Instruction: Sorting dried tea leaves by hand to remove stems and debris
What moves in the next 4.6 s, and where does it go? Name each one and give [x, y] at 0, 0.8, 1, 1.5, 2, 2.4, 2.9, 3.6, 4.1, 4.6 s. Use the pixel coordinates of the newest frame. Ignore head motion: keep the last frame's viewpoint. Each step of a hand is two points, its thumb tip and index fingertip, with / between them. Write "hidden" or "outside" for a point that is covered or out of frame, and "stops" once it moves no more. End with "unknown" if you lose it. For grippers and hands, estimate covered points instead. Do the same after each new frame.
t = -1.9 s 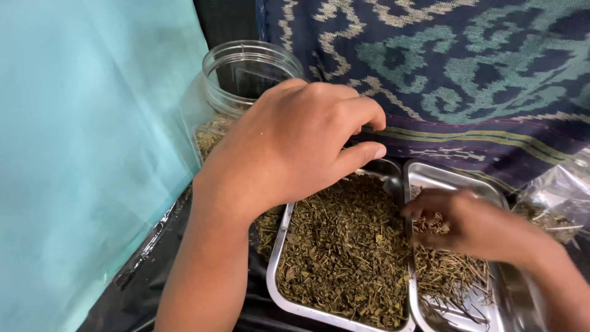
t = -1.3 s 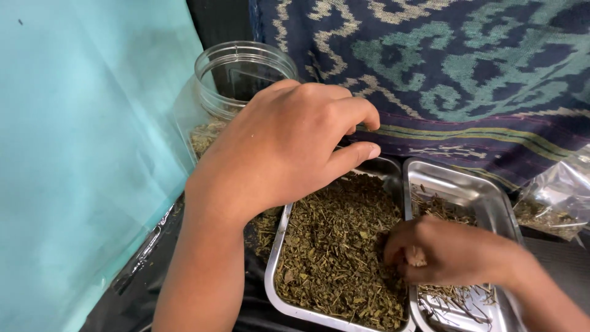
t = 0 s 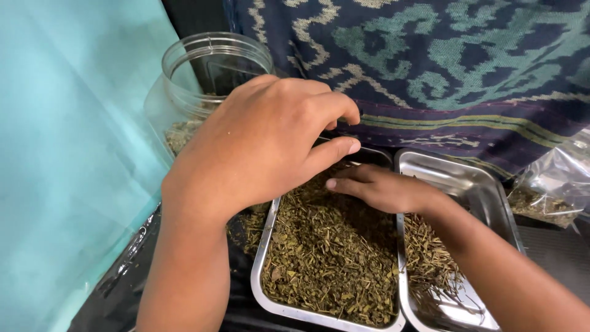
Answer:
small dried tea leaf sprig: hidden hidden hidden hidden hidden hidden hidden hidden [376, 215] [367, 192]
left hand: [355, 146]/[347, 127] [362, 154]/[359, 129] [362, 154]/[357, 130] [364, 156]/[361, 130] [362, 155]/[355, 130] [368, 160]/[359, 135] [356, 195]/[359, 216] [343, 192]/[340, 211] [364, 217]/[351, 213] [366, 203]/[362, 198]
right hand: [329, 185]/[324, 184] [358, 244]/[344, 225] [345, 242]/[340, 233] [422, 235]/[415, 217] [353, 246]/[359, 234] [395, 242]/[388, 235] [432, 243]/[421, 225] [400, 250]/[389, 225] [384, 234]/[381, 225] [438, 248]/[429, 215]

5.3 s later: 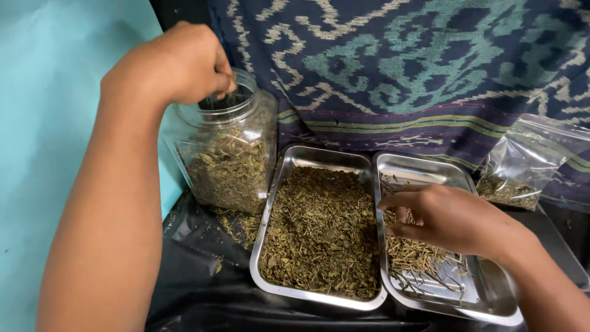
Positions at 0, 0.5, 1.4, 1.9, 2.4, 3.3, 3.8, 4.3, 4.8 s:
left hand: [222, 84]/[226, 89] [323, 122]/[321, 107] [320, 187]/[313, 190] [315, 187]/[308, 195] [323, 191]/[329, 198] [332, 201]/[327, 194] [351, 178]/[330, 182] [348, 176]/[327, 182] [352, 183]/[327, 182]
right hand: [387, 231]/[382, 208] [354, 228]/[348, 215] [366, 207]/[354, 201] [367, 202]/[364, 199] [412, 220]/[404, 218] [370, 212]/[363, 196] [357, 199]/[353, 192] [365, 193]/[361, 192] [360, 184]/[358, 175]

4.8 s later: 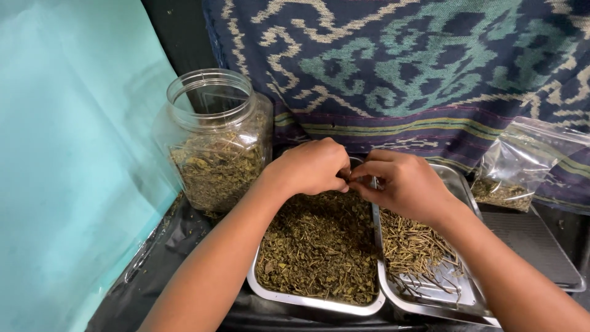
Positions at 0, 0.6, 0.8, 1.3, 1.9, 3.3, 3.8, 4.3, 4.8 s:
dark dried tea leaf piece: [348, 179] [334, 129] [286, 66] [223, 104] hidden hidden hidden hidden hidden
left hand: [349, 187]/[324, 186] [326, 142]/[328, 139] [292, 77]/[291, 69] [225, 87]/[200, 101] [333, 174]/[328, 174] [339, 180]/[317, 198] [325, 196]/[316, 198] [320, 216]/[315, 210] [321, 198]/[311, 204]
right hand: [357, 187]/[356, 179] [388, 199]/[389, 191] [406, 196]/[398, 191] [416, 200]/[406, 198] [363, 196]/[356, 188] [347, 180]/[339, 189] [343, 208]/[340, 205] [347, 221]/[341, 213] [336, 209]/[334, 205]

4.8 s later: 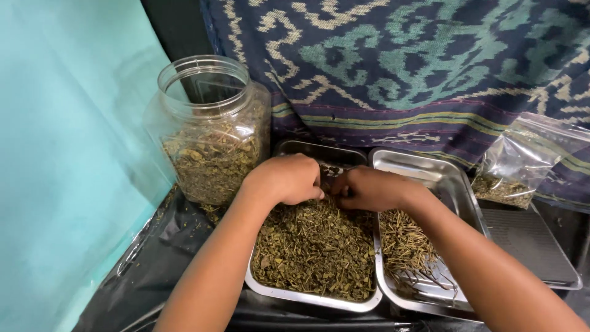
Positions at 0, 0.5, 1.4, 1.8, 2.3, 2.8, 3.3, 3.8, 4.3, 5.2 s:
yellow-green dried tea leaf sprig: hidden hidden hidden hidden hidden hidden hidden hidden [329, 176] [235, 56]
left hand: [320, 194]/[309, 199] [322, 191]/[309, 196] [321, 189]/[308, 192] [321, 189]/[309, 194] [322, 191]/[310, 194] [321, 197]/[306, 193] [320, 197]/[306, 193] [312, 198]/[304, 193] [312, 198]/[306, 195] [315, 203]/[294, 198]
right hand: [335, 205]/[332, 200] [328, 207]/[325, 199] [330, 185]/[327, 197] [326, 181]/[325, 181] [325, 195]/[321, 191] [328, 194]/[324, 194] [332, 189]/[328, 190] [334, 202]/[328, 198] [338, 179]/[334, 176] [240, 60]/[234, 58]

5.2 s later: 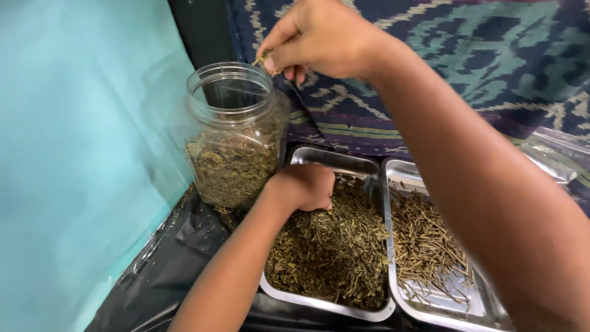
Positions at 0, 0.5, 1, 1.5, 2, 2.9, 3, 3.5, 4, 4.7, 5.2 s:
yellow-green dried tea leaf sprig: [264, 63] [244, 95] hidden hidden hidden hidden hidden hidden hidden hidden hidden
left hand: [330, 208]/[311, 202] [329, 207]/[318, 193] [326, 201]/[319, 193] [323, 192]/[316, 197] [332, 159]/[324, 181] [351, 142]/[348, 147] [350, 141]/[349, 147] [347, 141]/[345, 156] [354, 148]/[354, 148] [357, 151]/[353, 151] [357, 153]/[354, 148]
right hand: [269, 67]/[263, 65] [247, 81]/[232, 74] [343, 154]/[335, 147] [355, 208]/[350, 200] [339, 211]/[342, 204] [317, 207]/[317, 185] [317, 209]/[318, 193] [355, 189]/[351, 184] [378, 208]/[374, 201] [383, 228]/[380, 229] [411, 224]/[399, 207]

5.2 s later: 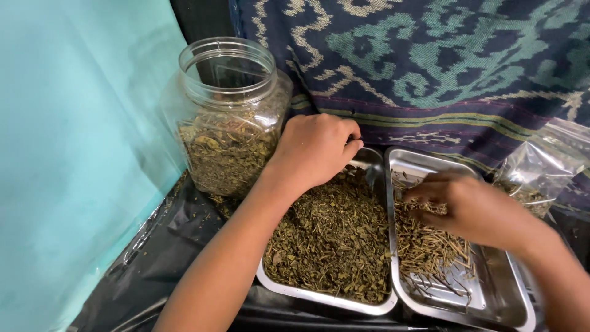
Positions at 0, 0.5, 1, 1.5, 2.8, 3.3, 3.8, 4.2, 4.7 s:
left hand: [361, 142]/[357, 136] [356, 141]/[353, 141] [364, 142]/[358, 136] [364, 142]/[356, 138] [369, 151]/[367, 143] [370, 150]/[368, 143] [372, 142]/[372, 135] [372, 136]/[376, 130] [382, 144]/[379, 138]
right hand: [415, 217]/[402, 200] [372, 224]/[370, 213] [398, 225]/[393, 212] [373, 225]/[371, 221] [371, 297]/[362, 289] [348, 233]/[334, 223] [343, 185]/[341, 182] [358, 220]/[343, 202] [370, 265]/[365, 260]

